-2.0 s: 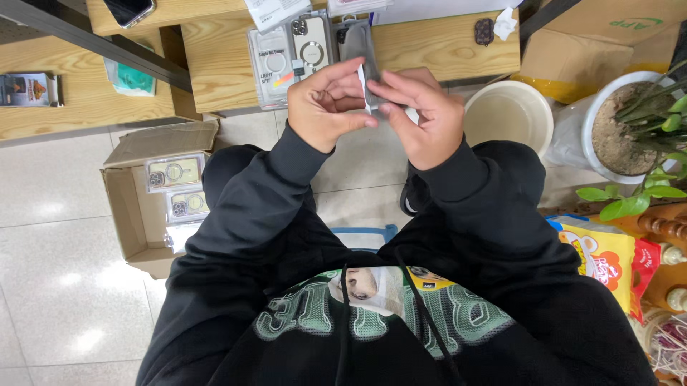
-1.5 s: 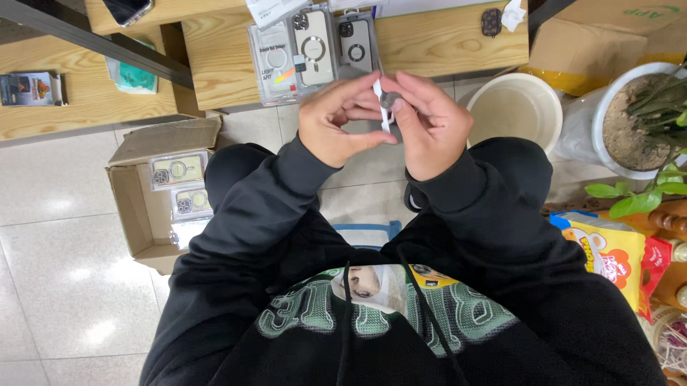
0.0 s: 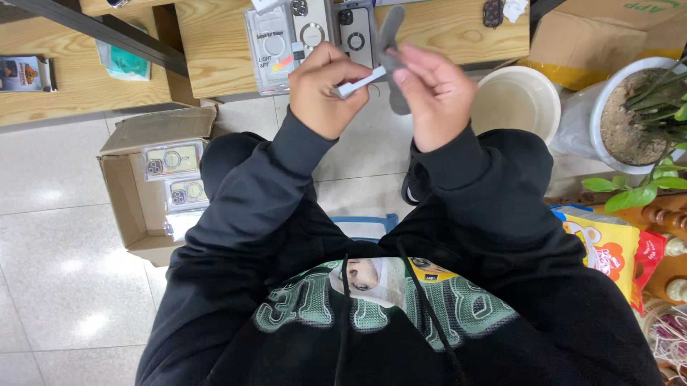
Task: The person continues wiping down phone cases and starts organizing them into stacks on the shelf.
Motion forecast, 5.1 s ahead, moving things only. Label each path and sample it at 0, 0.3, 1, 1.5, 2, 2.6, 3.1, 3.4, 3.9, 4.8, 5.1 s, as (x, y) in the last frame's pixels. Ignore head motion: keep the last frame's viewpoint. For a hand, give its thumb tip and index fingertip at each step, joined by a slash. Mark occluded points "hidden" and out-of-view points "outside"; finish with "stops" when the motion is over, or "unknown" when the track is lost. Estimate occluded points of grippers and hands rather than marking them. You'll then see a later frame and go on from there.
gray cleaning cloth: (393, 59) (379, 102) (386, 75) (361, 99) (366, 82) outside outside outside stops
white plastic hang tab: (362, 81) (375, 74) (357, 64) (360, 87) (345, 45) outside (246, 22) (249, 50) (156, 2) (354, 79) (253, 18)
IRIS package with rose-gold-trim phone case: (268, 3) (268, 3) (268, 3) (268, 3) (268, 3) outside outside (343, 27) (386, 1) (345, 79) (359, 58)
left hand: (366, 85)/(373, 77) (366, 81)/(373, 86) (343, 75)/(342, 86) (370, 101)/(365, 94) (358, 60)/(354, 53) outside (284, 18)/(278, 17) (276, 52)/(265, 47) (175, 4)/outside (367, 96)/(357, 93) (257, 30)/(275, 31)
right hand: (396, 78)/(402, 53) (386, 86)/(392, 61) (408, 62)/(419, 35) (376, 92)/(379, 51) (401, 51)/(391, 46) outside outside (352, 44)/(352, 27) (396, 41)/(398, 21) (406, 22)/(406, 32) outside/(434, 19)

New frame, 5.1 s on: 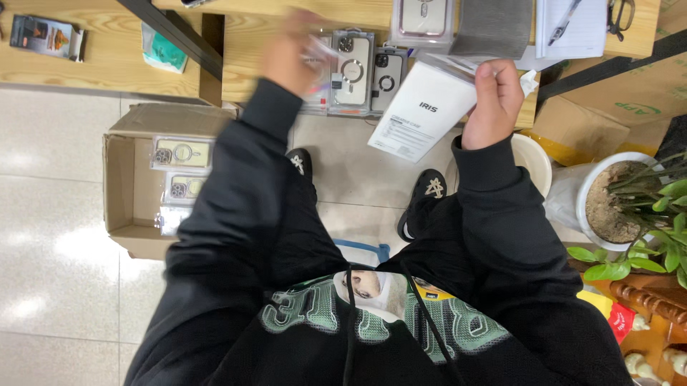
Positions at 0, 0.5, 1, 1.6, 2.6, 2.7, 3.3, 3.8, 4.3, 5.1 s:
white plastic hang tab: (319, 49) outside (285, 11) (421, 82) (424, 88) (422, 90) (422, 88) (424, 94) (424, 84) (410, 94)
IRIS package with rose-gold-trim phone case: (424, 109) (441, 115) (432, 116) (417, 119) (411, 133) (411, 132) (411, 130) (405, 137) (415, 125) (395, 130)
left hand: (319, 59)/(336, 64) outside (293, 19)/(284, 23) (416, 99)/(412, 99) (417, 102)/(418, 96) (419, 102)/(410, 99) (412, 96)/(409, 99) (417, 100)/(414, 94) (412, 100)/(409, 99) (399, 97)/(392, 70)
right hand: (487, 69)/(481, 87) (493, 74)/(486, 90) (482, 72)/(475, 79) (457, 75)/(452, 83) (442, 89)/(433, 98) (442, 89)/(433, 96) (442, 87)/(433, 97) (436, 89)/(427, 96) (437, 88)/(428, 93) (429, 97)/(413, 93)

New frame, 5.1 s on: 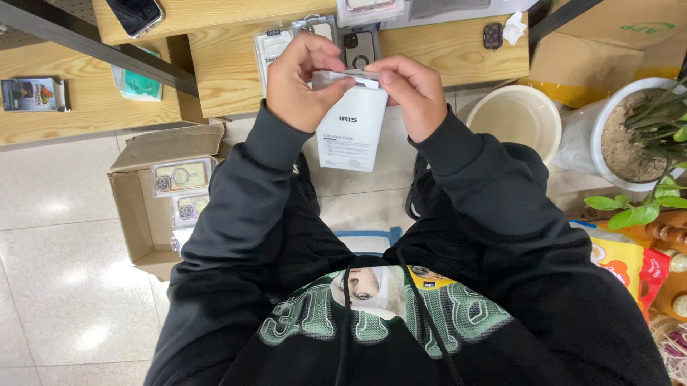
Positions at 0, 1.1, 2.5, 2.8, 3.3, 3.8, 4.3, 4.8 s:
white plastic hang tab: (363, 79) (369, 84) (372, 61) (370, 63) (370, 58) (376, 71) (375, 75) (321, 32)
IRIS package with rose-gold-trim phone case: (351, 121) (360, 122) (358, 137) (354, 136) (359, 137) (359, 143) (357, 151) (330, 117)
left hand: (352, 84)/(335, 59) (349, 98)/(351, 105) (333, 109)/(366, 73) (337, 116)/(365, 75) (332, 105)/(365, 72) (358, 113)/(371, 85) (346, 104)/(373, 90) (275, 72)/(356, 54)
right hand: (382, 78)/(368, 76) (388, 99)/(393, 100) (377, 100)/(385, 84) (383, 101)/(377, 97) (378, 91)/(378, 94) (382, 93)/(397, 104) (386, 95)/(391, 95) outside

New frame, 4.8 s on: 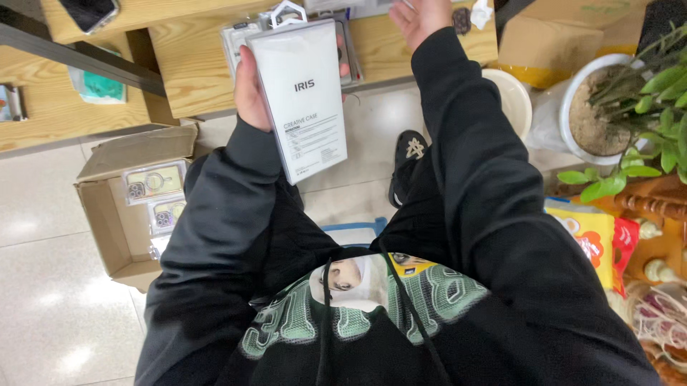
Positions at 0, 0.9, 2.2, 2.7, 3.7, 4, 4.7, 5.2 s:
gray cleaning cloth: hidden (319, 44) (366, 73) (361, 60) (322, 58) (298, 126) (357, 112) (363, 119)
white plastic hang tab: (288, 13) hidden hidden hidden hidden hidden (214, 3) hidden
IRIS package with rose-gold-trim phone case: (304, 102) (325, 124) (343, 85) (344, 83) (327, 119) (286, 75) (293, 54) (298, 47)
left hand: (242, 56)/(326, 37) (295, 68)/(322, 35) (366, 140)/(321, 34) (361, 138)/(326, 41) (286, 60)/(325, 40) (215, 29)/(289, 7) (243, 19)/(210, 9) (235, 47)/(268, 8)
right hand: outside (312, 107)/(308, 45) (372, 98)/(347, 102) (361, 87)/(328, 76) (325, 130)/(302, 73) (302, 183)/(275, 153) (365, 105)/(352, 106) (375, 84)/(372, 100)

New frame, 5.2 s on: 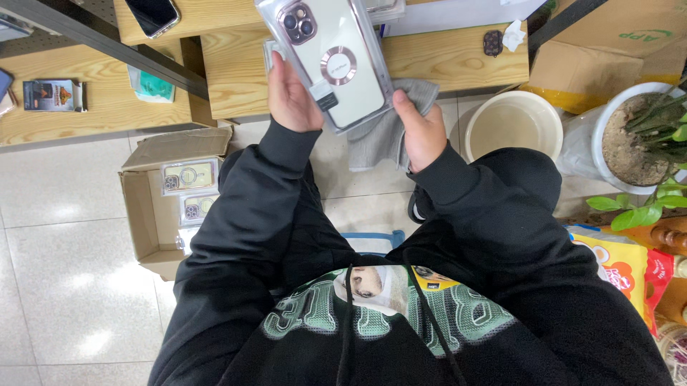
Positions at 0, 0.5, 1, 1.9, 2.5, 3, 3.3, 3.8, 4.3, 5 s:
gray cleaning cloth: (386, 129) (420, 66) (340, 113) (388, 167) (397, 66) (432, 58) (420, 106) (372, 120) (369, 120) (367, 114)
IRIS package with rose-gold-trim phone case: (331, 59) (377, 84) (323, 51) (327, 63) outside (378, 8) (375, 10) (369, 14) stops
left hand: (275, 56)/(308, 24) (350, 76)/(374, 56) (269, 38)/(309, 13) (278, 42)/(312, 22) (380, 3)/outside (374, 18)/(353, 15) unknown
right hand: (400, 97)/(396, 112) (402, 104)/(405, 34) (331, 177)/(313, 143) (367, 136)/(362, 129) (398, 19)/(402, 35) (437, 2)/(456, 22) (393, 67)/(414, 84) (374, 84)/(381, 77) (366, 87)/(370, 93) (366, 83)/(369, 87)

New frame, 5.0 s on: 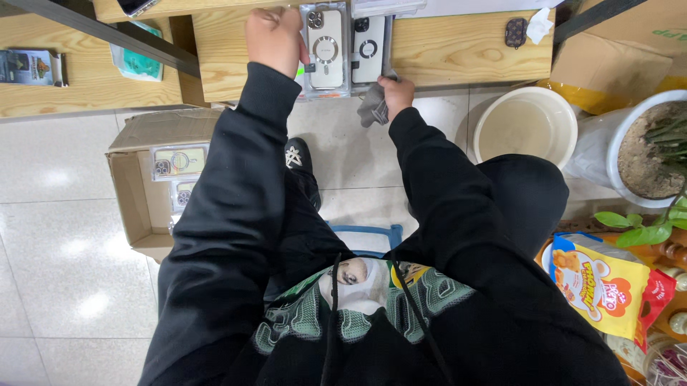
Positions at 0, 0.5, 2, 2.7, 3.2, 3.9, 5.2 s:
gray cleaning cloth: (374, 105) (386, 156) (416, 90) (418, 120) (469, 66) (441, 89) (414, 92)
clear package with black-trim phone case: (369, 49) (381, 90) (353, 91) (338, 85) (389, 111) (392, 136) (330, 66)
left hand: (295, 23)/(295, 57) (350, 53)/(321, 91) (285, 104)/(386, 71) (290, 122)/(374, 65) (347, 125)/(413, 78) (376, 144)/(414, 113) (291, 59)/(354, 25)
right hand: (374, 71)/(377, 75) (394, 127)/(394, 131) (501, 81)/(482, 111) (420, 104)/(411, 82) (458, 99)/(442, 107) (401, 156)/(442, 84) (441, 110)/(446, 88)

